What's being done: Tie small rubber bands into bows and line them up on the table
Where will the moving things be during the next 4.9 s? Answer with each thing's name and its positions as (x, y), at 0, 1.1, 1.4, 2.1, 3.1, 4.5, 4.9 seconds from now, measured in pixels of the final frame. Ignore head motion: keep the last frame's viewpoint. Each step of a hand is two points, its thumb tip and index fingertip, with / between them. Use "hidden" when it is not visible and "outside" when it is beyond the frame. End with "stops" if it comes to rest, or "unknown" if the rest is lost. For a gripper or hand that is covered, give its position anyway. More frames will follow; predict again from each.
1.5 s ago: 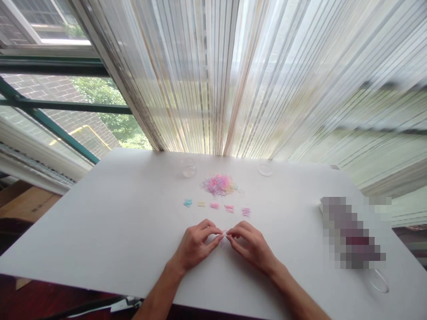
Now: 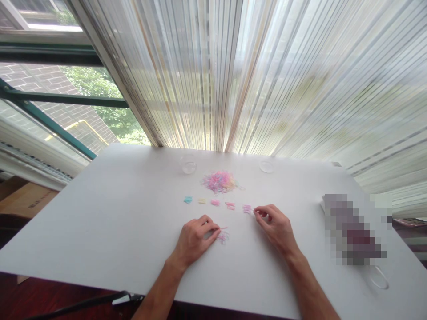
pink rubber band: (223, 228) (223, 229) (222, 226) (223, 228) (224, 230) (224, 228) (230, 220)
right hand: (257, 212)/(254, 214) (248, 218)/(243, 218) (230, 229)/(225, 226) (231, 228)/(228, 230) (229, 231)/(226, 231) (232, 230)/(229, 229) (237, 221)/(233, 222)

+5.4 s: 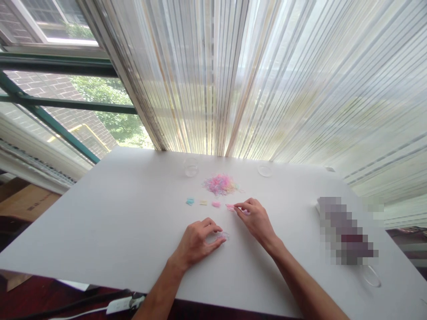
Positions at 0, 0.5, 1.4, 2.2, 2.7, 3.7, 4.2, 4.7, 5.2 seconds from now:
left hand: (222, 238)/(222, 233) (221, 238)/(221, 234) (221, 239)/(222, 234) (221, 240)/(222, 232) (222, 241)/(223, 232) (220, 242)/(223, 234) (221, 238)/(222, 235) (219, 235)/(222, 235) (216, 230)/(218, 229)
right hand: (235, 207)/(233, 208) (238, 207)/(234, 208) (229, 213)/(228, 201) (229, 213)/(225, 205) (229, 212)/(225, 208) (230, 236)/(226, 237) stops

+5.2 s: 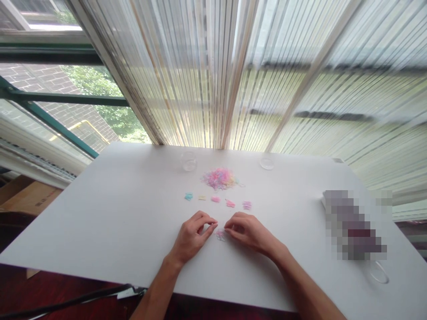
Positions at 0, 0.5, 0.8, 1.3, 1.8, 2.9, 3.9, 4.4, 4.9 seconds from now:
purple rubber band: (222, 227) (222, 224) (223, 223) (245, 201) hidden hidden hidden hidden hidden
left hand: (215, 225)/(217, 225) (215, 227)/(218, 225) (215, 225)/(218, 225) (239, 197)/(240, 199) (209, 194)/(210, 194) (211, 199)/(213, 200) (212, 230)/(218, 228) (214, 232)/(217, 233) (219, 227)/(222, 224)
right hand: (229, 230)/(226, 232) (226, 226)/(225, 228) (228, 224)/(226, 227) (248, 202)/(247, 204) (244, 205)/(241, 208) (240, 208)/(236, 211) (228, 233)/(225, 234) (228, 231)/(226, 234) (231, 225)/(228, 227)

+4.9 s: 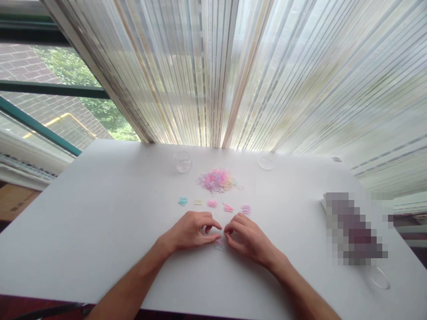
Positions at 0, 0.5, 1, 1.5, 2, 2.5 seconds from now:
left hand: (216, 236)/(220, 232) (216, 229)/(219, 230) (216, 229)/(218, 228) (217, 228)/(219, 226) stops
right hand: (229, 233)/(227, 237) (227, 234)/(225, 231) (228, 229)/(227, 231) (228, 227)/(227, 229) stops

